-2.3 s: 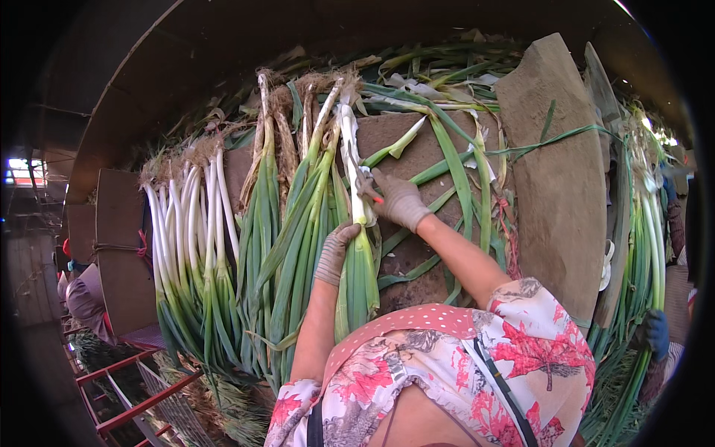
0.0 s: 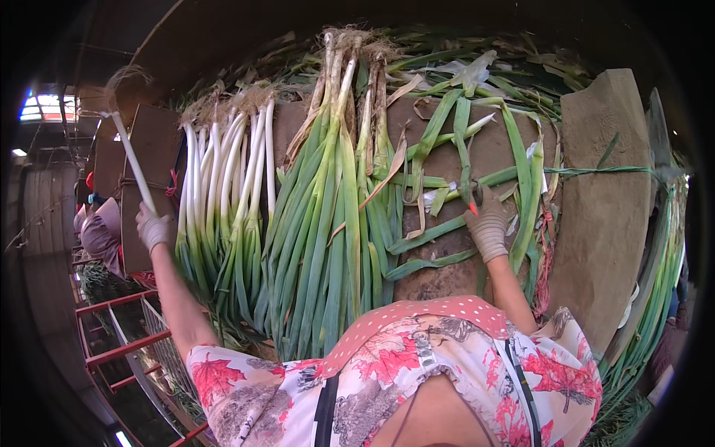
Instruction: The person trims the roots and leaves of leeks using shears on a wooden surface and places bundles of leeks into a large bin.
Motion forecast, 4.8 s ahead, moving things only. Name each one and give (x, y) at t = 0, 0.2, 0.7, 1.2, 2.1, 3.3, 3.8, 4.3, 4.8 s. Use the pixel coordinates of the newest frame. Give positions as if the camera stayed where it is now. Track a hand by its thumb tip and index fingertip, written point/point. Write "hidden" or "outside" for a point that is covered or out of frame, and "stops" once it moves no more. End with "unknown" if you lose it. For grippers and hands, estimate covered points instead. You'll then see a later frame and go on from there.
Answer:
red-handled shears: (469, 201) (436, 208) (391, 255) (385, 126) (408, 196) (392, 252) (377, 219) (351, 111) (405, 187)
bunch of leeks: (149, 207) (192, 228) (192, 228) hidden hidden hidden hidden hidden hidden
pair of leeks: (350, 179) (350, 179) (367, 191) (355, 184) (292, 173) (296, 198) (327, 198) (338, 181) (378, 228)
left hand: (164, 212)/(148, 198) (302, 168)/(296, 154) (363, 212)/(348, 187) (361, 213)/(346, 189) (304, 155)/(301, 141) (318, 187)/(314, 182) (339, 192)/(336, 187) (351, 189)/(331, 178) (382, 233)/(369, 216)
right hand: (466, 212)/(483, 185) (440, 222)/(449, 190) (405, 270)/(400, 229) (390, 147)/(395, 119) (408, 217)/(409, 180) (403, 269)/(401, 224) (389, 234)/(388, 195) (363, 130)/(363, 107) (408, 207)/(410, 167)

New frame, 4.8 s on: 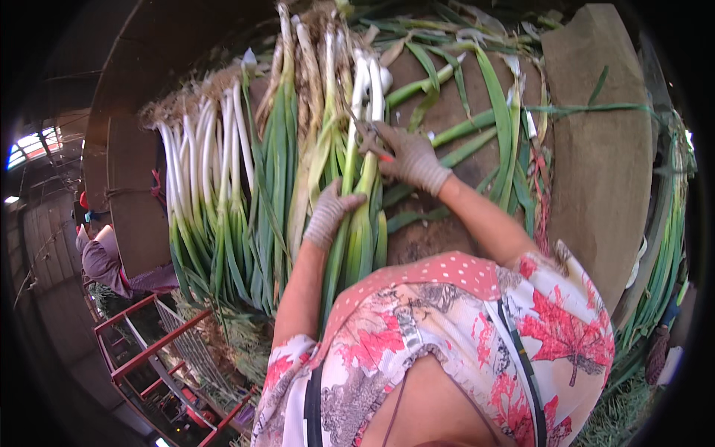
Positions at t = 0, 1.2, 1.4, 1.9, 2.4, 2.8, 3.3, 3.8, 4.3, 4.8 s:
red-handled shears: (372, 144) (406, 136) (424, 118) (440, 145) (440, 145) (440, 145) (434, 135) (365, 214) (339, 90) (375, 125)
pair of leeks: (357, 190) (373, 181) (357, 181) (309, 189) (334, 219) (276, 261) (227, 195) (227, 195) (227, 195) hidden
pair of leeks: hidden hidden hidden hidden hidden hidden (338, 152) (337, 180) (334, 179) (323, 179)
left hand: (359, 195)/(347, 179) (380, 185)/(366, 173) (369, 191)/(359, 173) (306, 214)/(320, 200) (316, 259)/(342, 243) (266, 299)/(267, 262) (318, 154)/(304, 136) (345, 183)/(325, 161) (342, 190)/(325, 167) (328, 184)/(332, 168)
right hand: (384, 164)/(380, 122) (406, 159)/(411, 129) (412, 138)/(431, 105) (437, 30)/(435, 34) (384, 60)/(371, 55) outside (446, 147)/(459, 116) (393, 228)/(381, 185) (362, 112)/(370, 100) (396, 141)/(394, 109)

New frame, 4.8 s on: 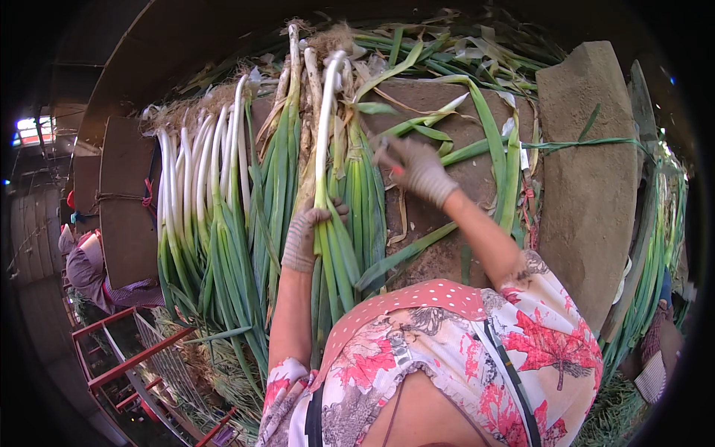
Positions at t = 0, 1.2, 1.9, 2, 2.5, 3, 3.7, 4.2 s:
red-handled shears: (384, 158) (364, 90) (429, 189) stops
pair of leeks: (323, 207) (349, 169) (315, 212) (321, 225) (324, 243) (330, 240) (322, 262) (135, 256)
left hand: (328, 212)/(331, 196) (354, 173)/(344, 161) (313, 240)/(321, 208) (318, 248)/(327, 218) (322, 269)/(317, 240) (320, 265)/(316, 235) (309, 290)/(306, 260) (148, 263)/(132, 243)
right hand: (395, 173)/(394, 141) (367, 121)/(371, 100) (372, 133)/(393, 95) (356, 99)/(373, 78) (459, 38)/(465, 37) (418, 109)/(422, 96) (424, 121)/(425, 113) (439, 151)/(443, 142)

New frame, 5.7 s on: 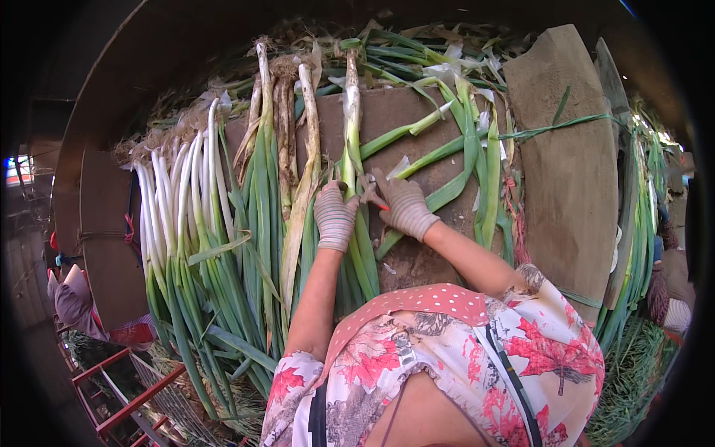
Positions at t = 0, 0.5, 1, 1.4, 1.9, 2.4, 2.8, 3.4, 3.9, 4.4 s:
red-handled shears: (371, 194) (365, 126) (375, 118) (396, 203) (379, 189) (354, 246) (330, 159) (379, 175) (413, 193) (413, 193)
pair of leeks: (350, 184) (353, 180) (350, 198) (347, 197) (257, 215) (292, 215) (301, 214) (303, 218) (303, 267) (341, 281)
left hand: (356, 201)/(342, 186) (358, 196)/(340, 183) (357, 216)/(338, 204) (359, 209)/(337, 199) (278, 193)/(274, 190) (306, 206)/(297, 196) (313, 207)/(297, 191) (317, 217)/(312, 206) (309, 298)/(319, 280) (347, 313)/(331, 292)
right hand: (386, 209)/(383, 170) (379, 150)/(379, 117) (377, 142)/(382, 107) (390, 218)/(392, 175) (381, 202)/(376, 161) (365, 257)/(356, 218) (339, 177)/(337, 141) (379, 191)/(378, 155) (404, 52)/(402, 55) (361, 110)/(366, 105)

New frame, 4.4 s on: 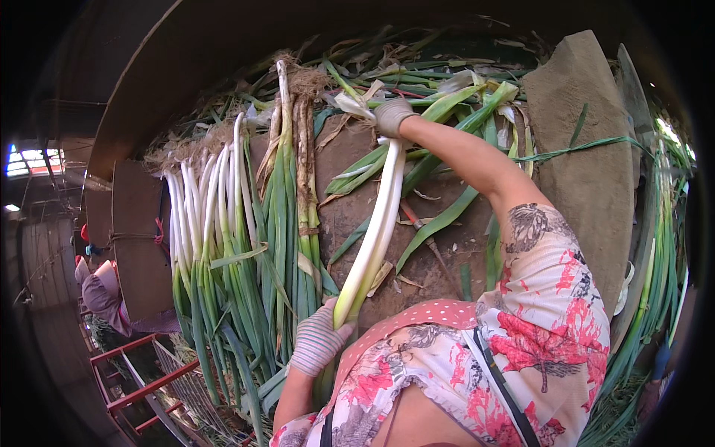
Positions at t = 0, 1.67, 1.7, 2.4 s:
red-handled shears: (411, 216) (408, 231) (406, 239) (328, 200)
pair of leeks: (352, 293) (180, 286) stops
long leek: (283, 184) (283, 184) (283, 184) (321, 219)
left hand: (351, 326)/(339, 304) (304, 247)/(276, 227) (306, 244)/(276, 222) (310, 225)/(308, 204)
right hand: (380, 126)/(385, 120) (427, 242)/(436, 202) (421, 250)/(426, 209) (350, 209)/(346, 176)

